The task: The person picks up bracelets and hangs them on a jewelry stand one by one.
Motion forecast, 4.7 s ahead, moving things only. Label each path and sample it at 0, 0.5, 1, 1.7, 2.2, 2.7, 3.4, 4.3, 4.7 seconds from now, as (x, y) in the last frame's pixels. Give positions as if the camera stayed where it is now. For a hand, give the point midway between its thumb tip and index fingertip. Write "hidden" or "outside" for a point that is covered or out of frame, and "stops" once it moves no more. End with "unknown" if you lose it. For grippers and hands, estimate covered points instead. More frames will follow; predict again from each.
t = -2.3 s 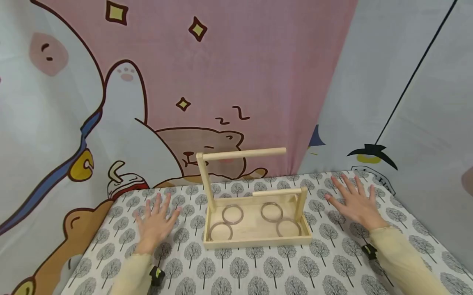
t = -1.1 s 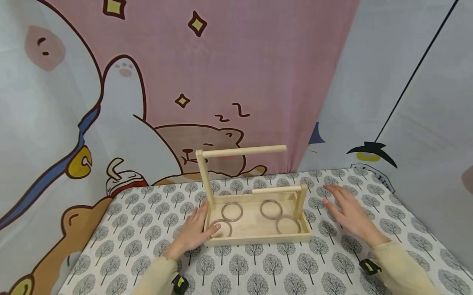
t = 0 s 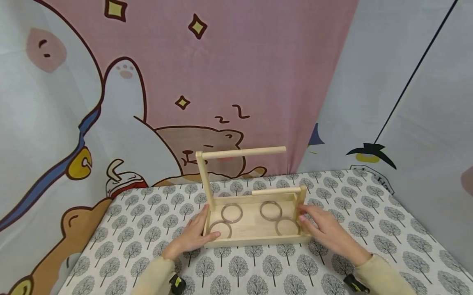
right hand: (304, 212) (278, 216) (254, 218) (239, 213) (230, 212) (228, 213) (232, 218) stops

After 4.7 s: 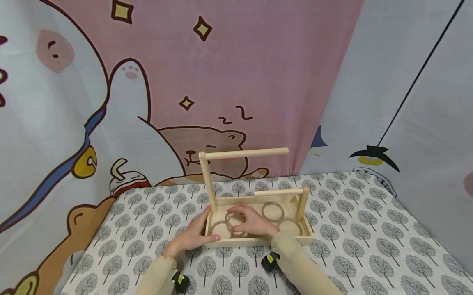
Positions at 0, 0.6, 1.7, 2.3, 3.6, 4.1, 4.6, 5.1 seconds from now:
translucent pale pink bangle: (236, 221) (231, 217) (226, 209) (232, 200) (266, 179) (282, 175) (292, 167) (293, 158)
right hand: (234, 221) (229, 217) (226, 209) (231, 199) (268, 178) (286, 172) (298, 164) (300, 154)

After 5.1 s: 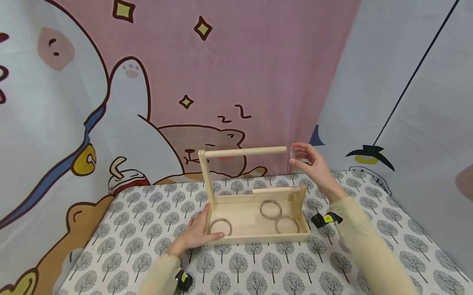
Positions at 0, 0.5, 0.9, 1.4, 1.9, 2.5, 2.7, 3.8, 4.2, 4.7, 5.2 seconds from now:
translucent pale pink bangle: (291, 157) (288, 151) (284, 150) (276, 147) (269, 144) (261, 146) (257, 146) (231, 153) (227, 157) stops
right hand: (297, 152) (294, 147) (287, 148) (280, 146) (273, 143) (264, 145) (261, 146) (233, 153) (229, 156) stops

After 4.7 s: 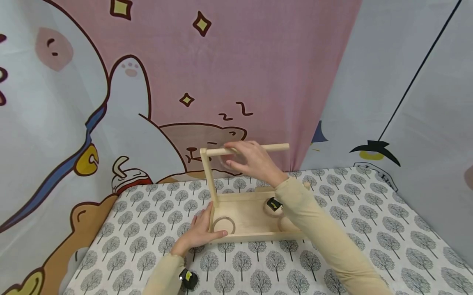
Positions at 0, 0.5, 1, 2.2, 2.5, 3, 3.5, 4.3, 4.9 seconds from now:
right hand: (231, 154) (231, 155) (234, 153) (239, 182) (236, 189) (231, 200) (228, 214) (226, 224) (233, 222)

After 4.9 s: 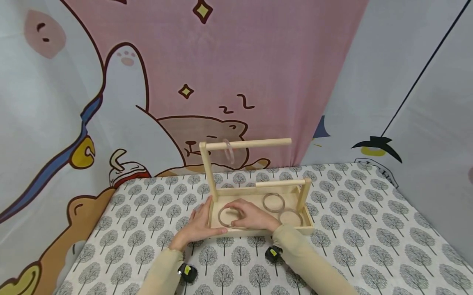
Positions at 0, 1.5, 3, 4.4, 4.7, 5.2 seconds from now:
translucent pale pink bangle: (230, 216) (229, 216) (229, 215) (227, 203) (227, 200) (229, 194)
right hand: (233, 217) (233, 216) (230, 213) (230, 201) (231, 199) (233, 193)

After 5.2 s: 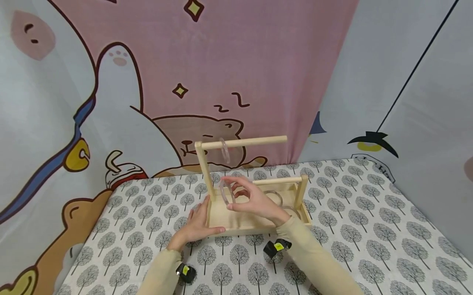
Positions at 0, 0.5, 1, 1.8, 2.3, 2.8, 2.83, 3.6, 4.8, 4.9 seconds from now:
translucent pale pink bangle: (226, 193) (232, 188) (238, 184) (251, 176) (260, 174) (271, 171) (272, 171) (284, 160) (288, 149) (288, 147)
right hand: (230, 192) (235, 188) (242, 183) (254, 175) (264, 173) (276, 172) (277, 171) (289, 158) (294, 148) (293, 146)

